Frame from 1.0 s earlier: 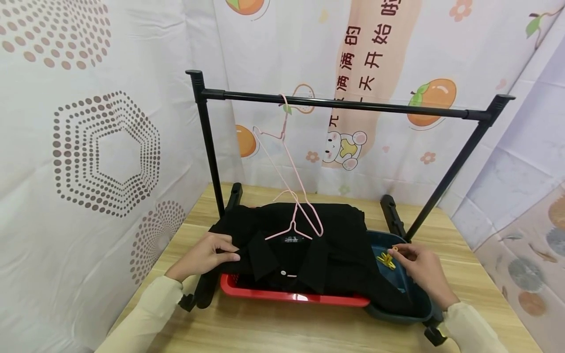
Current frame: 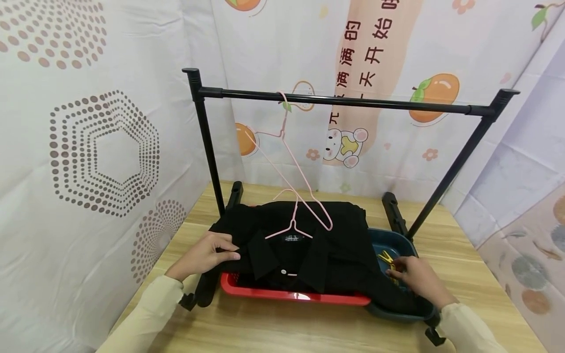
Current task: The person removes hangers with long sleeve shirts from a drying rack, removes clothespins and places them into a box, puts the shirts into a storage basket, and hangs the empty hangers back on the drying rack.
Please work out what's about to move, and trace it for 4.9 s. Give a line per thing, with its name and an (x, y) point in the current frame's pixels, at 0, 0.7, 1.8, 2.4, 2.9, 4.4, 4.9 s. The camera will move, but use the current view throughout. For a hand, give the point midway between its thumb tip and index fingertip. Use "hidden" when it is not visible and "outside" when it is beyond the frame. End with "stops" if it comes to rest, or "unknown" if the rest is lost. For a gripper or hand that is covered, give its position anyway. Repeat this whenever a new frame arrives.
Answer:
pink wire hanger: (293, 238) (293, 238) (296, 231) (291, 228) (287, 226) (281, 224) (281, 224)
left hand: (237, 260) (237, 259) (253, 247) (269, 236) (265, 233) (262, 230) (260, 236)
right hand: (391, 275) (373, 262) (372, 261) (366, 261) (371, 255) unknown

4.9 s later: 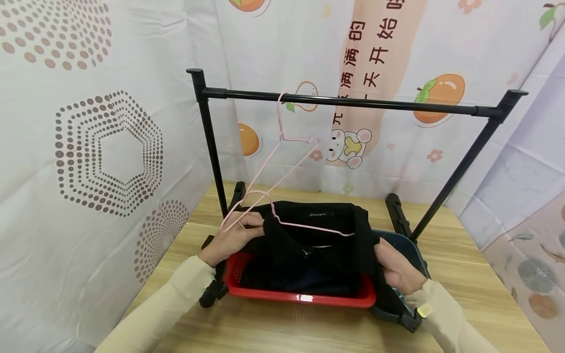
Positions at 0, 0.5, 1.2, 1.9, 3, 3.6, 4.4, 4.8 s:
left hand: (263, 237) (267, 229) (268, 227) (260, 219) (260, 220) (261, 221) (265, 224) (270, 227)

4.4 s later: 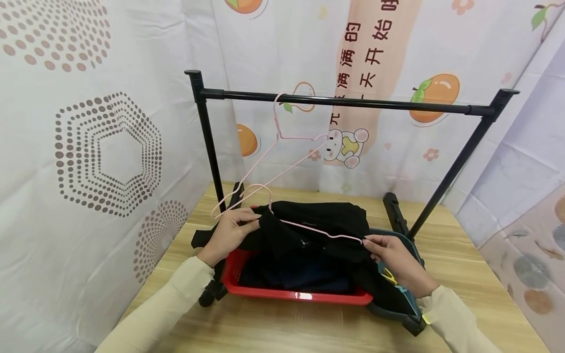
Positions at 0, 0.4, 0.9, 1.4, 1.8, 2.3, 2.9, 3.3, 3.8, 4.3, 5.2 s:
pink wire hanger: (280, 225) (283, 230) (282, 230) (284, 232) (285, 235) (297, 231) (314, 226) (322, 225) (325, 224) (336, 223) (357, 222)
left hand: (263, 223) (268, 226) (268, 226) (270, 227) (272, 231) (264, 229) (251, 229) (245, 228) (244, 229) (243, 231) (248, 247)
right hand: (361, 245) (347, 254) (351, 248) (349, 244) (348, 249) (363, 245) (379, 245) (387, 246) (391, 247) (401, 248) (422, 252)

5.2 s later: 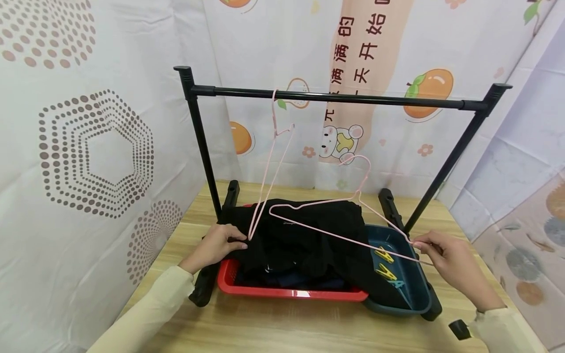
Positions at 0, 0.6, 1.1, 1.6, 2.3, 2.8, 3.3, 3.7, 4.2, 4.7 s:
pink wire hanger: (352, 219) (354, 215) (365, 211) (372, 205) (391, 181) (419, 158) (433, 157) (420, 167) (419, 167) (412, 165)
left hand: (244, 246) (232, 242) (212, 265) (215, 274) (217, 273) (216, 274) (216, 273) (216, 274) (216, 273) (210, 258)
right hand: (417, 248) (419, 246) (427, 243) (435, 239) (462, 221) (493, 199) (501, 197) (496, 203) (495, 199) (483, 202)

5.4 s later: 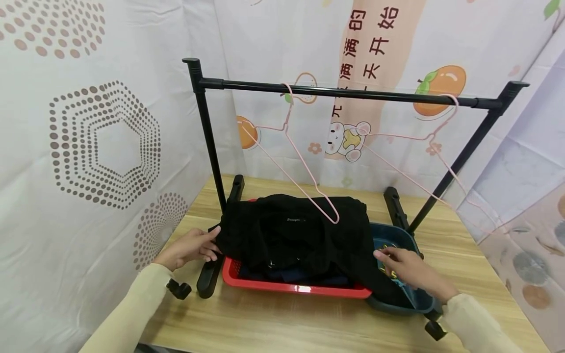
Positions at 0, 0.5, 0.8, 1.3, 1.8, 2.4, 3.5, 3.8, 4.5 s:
left hand: (215, 241) (220, 233) (222, 225) (255, 226) (261, 267) (256, 279) (252, 202) (261, 204) (258, 203)
right hand: (377, 261) (375, 265) (379, 253) (347, 231) (320, 263) (321, 278) (355, 213) (345, 214) (349, 212)

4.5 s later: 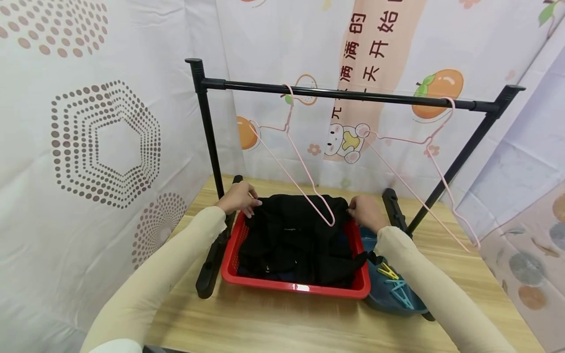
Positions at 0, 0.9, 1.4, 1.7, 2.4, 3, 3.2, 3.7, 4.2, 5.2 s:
left hand: (258, 203) (256, 210) (260, 209) (262, 207) (254, 264) (264, 218) (271, 206) (270, 206) (270, 203) (238, 251)
right hand: (348, 213) (335, 209) (337, 273) (335, 274) (334, 275) (355, 213) (354, 212) (356, 218) (348, 187) (339, 265)

